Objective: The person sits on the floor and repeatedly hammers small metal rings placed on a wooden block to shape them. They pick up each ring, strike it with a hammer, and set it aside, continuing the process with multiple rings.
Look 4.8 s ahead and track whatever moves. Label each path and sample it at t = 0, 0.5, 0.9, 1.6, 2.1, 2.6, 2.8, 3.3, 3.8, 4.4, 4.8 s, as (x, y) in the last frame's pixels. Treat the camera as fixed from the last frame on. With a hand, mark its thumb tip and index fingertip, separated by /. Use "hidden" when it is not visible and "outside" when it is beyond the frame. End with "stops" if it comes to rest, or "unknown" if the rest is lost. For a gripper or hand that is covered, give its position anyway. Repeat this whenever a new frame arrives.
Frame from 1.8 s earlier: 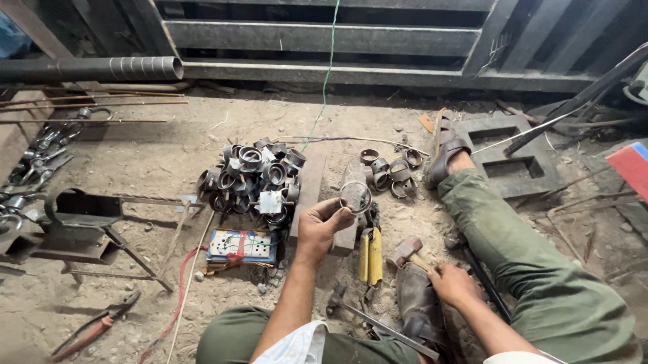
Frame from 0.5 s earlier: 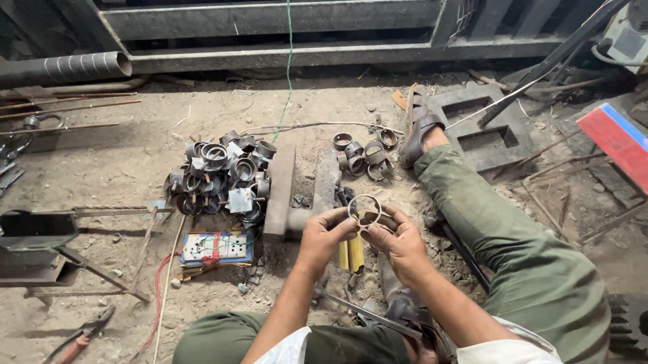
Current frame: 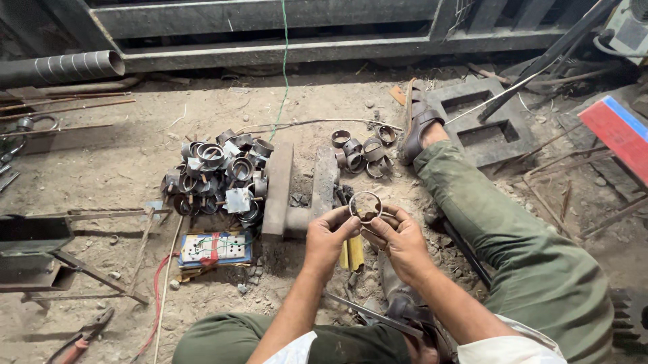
short steel ring: (366, 206) (325, 202) (323, 205) (324, 209) (326, 206) (325, 200) (323, 194) (323, 191) (363, 228) (353, 209) (332, 203)
small sledgehammer with wooden handle: hidden (403, 242) (400, 240) (382, 206) (338, 195) (373, 211) (397, 227) (390, 238) (395, 239) (401, 240) (401, 237)
left hand: (355, 220)/(355, 207) (314, 211)/(311, 198) (311, 214)/(307, 198) (307, 219)/(305, 204) (304, 221)/(305, 205) (310, 210)/(307, 201) (309, 204)/(310, 196) (307, 202)/(309, 191) (349, 227)/(355, 223) (340, 217)/(345, 209) (319, 214)/(318, 199)
right hand: (376, 221)/(375, 207) (405, 246)/(414, 244) (406, 257)/(409, 250) (396, 220)/(396, 230) (345, 215)/(337, 222) (380, 227)/(383, 226) (396, 246)/(408, 248) (395, 244)/(407, 240) (376, 225)/(365, 223) (414, 221)/(421, 221) (406, 258)/(414, 253)

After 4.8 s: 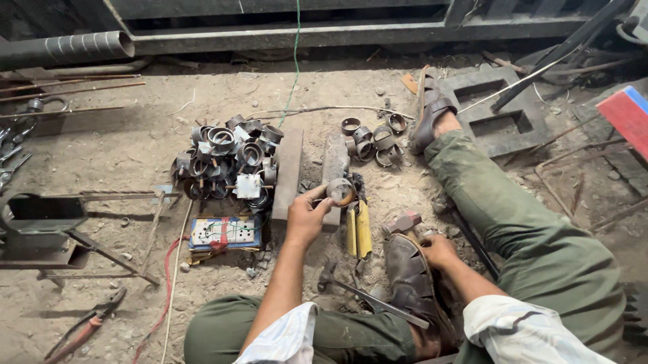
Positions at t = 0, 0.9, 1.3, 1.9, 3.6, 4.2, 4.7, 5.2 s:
short steel ring: (341, 192) (330, 199) (334, 186) (341, 185) (385, 209) stops
short steel ring: hidden hidden hidden hidden hidden hidden (583, 179) (371, 204)
small sledgehammer with wooden handle: (408, 229) (345, 185) (408, 217) (409, 234) stops
left hand: (331, 201)/(329, 187) (312, 207)/(313, 193) (321, 195)/(321, 185) (329, 192)/(333, 183) unknown
right hand: (413, 249)/(421, 244) (354, 195)/(356, 212) (412, 227)/(422, 231) (395, 219)/(398, 206) (571, 314)/(581, 309) (552, 237)/(552, 232) (610, 199)/(600, 195) (396, 203)/(388, 206)

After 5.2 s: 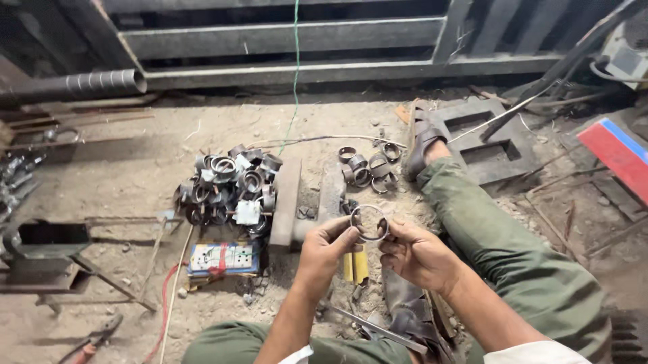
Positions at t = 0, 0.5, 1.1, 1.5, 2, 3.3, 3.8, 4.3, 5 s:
short steel ring: (369, 222) (339, 204) (322, 195) (320, 196) (315, 197) (321, 214) (321, 220) stops
small sledgehammer with wooden handle: (404, 252) (404, 252) (412, 256) (413, 254) (413, 250) (395, 234) (449, 181) (359, 189) (401, 206)
left hand: (355, 230)/(360, 218) (327, 214)/(330, 203) (321, 212)/(318, 204) (319, 212)/(317, 205) (312, 214)/(311, 209) (314, 223)/(311, 214) (312, 225)/(312, 212) (307, 229)/(313, 215) (314, 228)/(311, 213)
right hand: (392, 222)/(385, 225) (371, 271)/(368, 259) (418, 239)/(416, 235) (416, 271)/(429, 264) (418, 269)/(431, 267) (390, 264)/(398, 272) (420, 217)/(417, 225) (357, 224)/(365, 234) (396, 238)/(403, 249)

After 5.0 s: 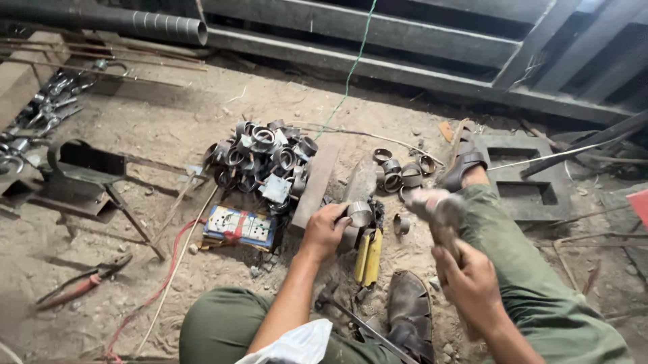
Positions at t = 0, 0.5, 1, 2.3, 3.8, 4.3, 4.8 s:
short steel ring: (359, 213) (371, 207) (382, 213) (415, 250) (358, 213) (355, 217) (363, 211)
small sledgehammer with wooden handle: (439, 220) (440, 241) (435, 257) hidden (421, 215) (388, 195) (426, 222)
left hand: (348, 218)/(348, 203) (359, 209)/(364, 202) (367, 213)/(375, 208) (399, 255)/(400, 231) (347, 221)/(351, 205) (343, 221)/(349, 210) (356, 216)/(353, 202)
right hand: (435, 250)/(438, 263) (434, 270)/(434, 280) (438, 280)/(447, 281) (420, 257)/(427, 241) (430, 250)/(424, 263) (394, 231)/(397, 248) (430, 253)/(431, 269)

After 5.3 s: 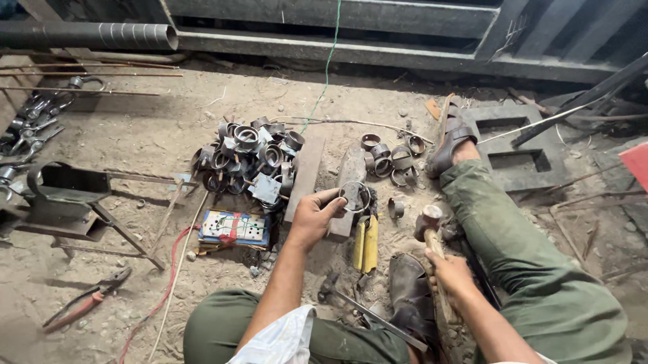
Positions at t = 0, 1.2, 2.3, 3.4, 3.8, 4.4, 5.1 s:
short steel ring: (354, 197) (344, 205) (343, 198) (342, 210) (346, 189) (410, 219) (408, 228)
small sledgehammer with wooden handle: (429, 231) (371, 204) (429, 236) (398, 193) (427, 239) hidden hidden
left hand: (343, 201)/(345, 192) (338, 213)/(338, 199) (336, 204)/(334, 190) (333, 216)/(331, 201) (338, 195)/(338, 184) (386, 220)/(404, 226) (406, 241)/(409, 205)
right hand: (426, 252)/(428, 265) (386, 225)/(385, 236) (427, 250)/(427, 267) (406, 228)/(410, 238) (429, 261)/(443, 259) (400, 247)/(424, 201) (403, 248)/(413, 211)

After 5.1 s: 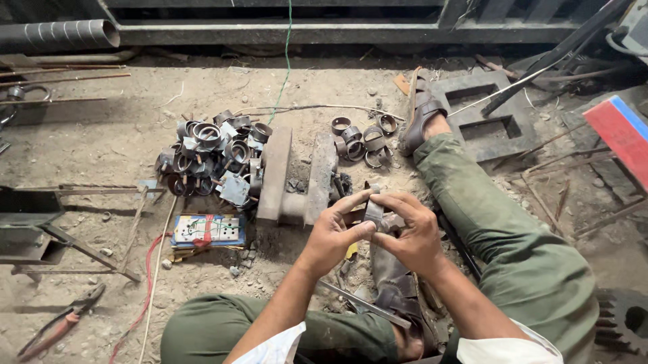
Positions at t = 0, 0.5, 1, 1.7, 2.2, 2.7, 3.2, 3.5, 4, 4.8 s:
left hand: (372, 228)/(373, 191) (352, 211)/(376, 196) (340, 207)/(376, 199) (339, 211)/(376, 203) (342, 211)/(377, 200) (341, 212)/(375, 195) (349, 213)/(375, 193) (354, 217)/(373, 193) (382, 235)/(372, 184) (354, 208)/(347, 179)
right hand: (370, 235)/(376, 197) (364, 242)/(379, 197) (357, 246)/(380, 197) (359, 246)/(377, 202) (359, 247)/(377, 201) (359, 250)/(381, 196) (364, 243)/(381, 198) (365, 243)/(382, 194) (375, 239)/(384, 191) (390, 231)/(380, 193)

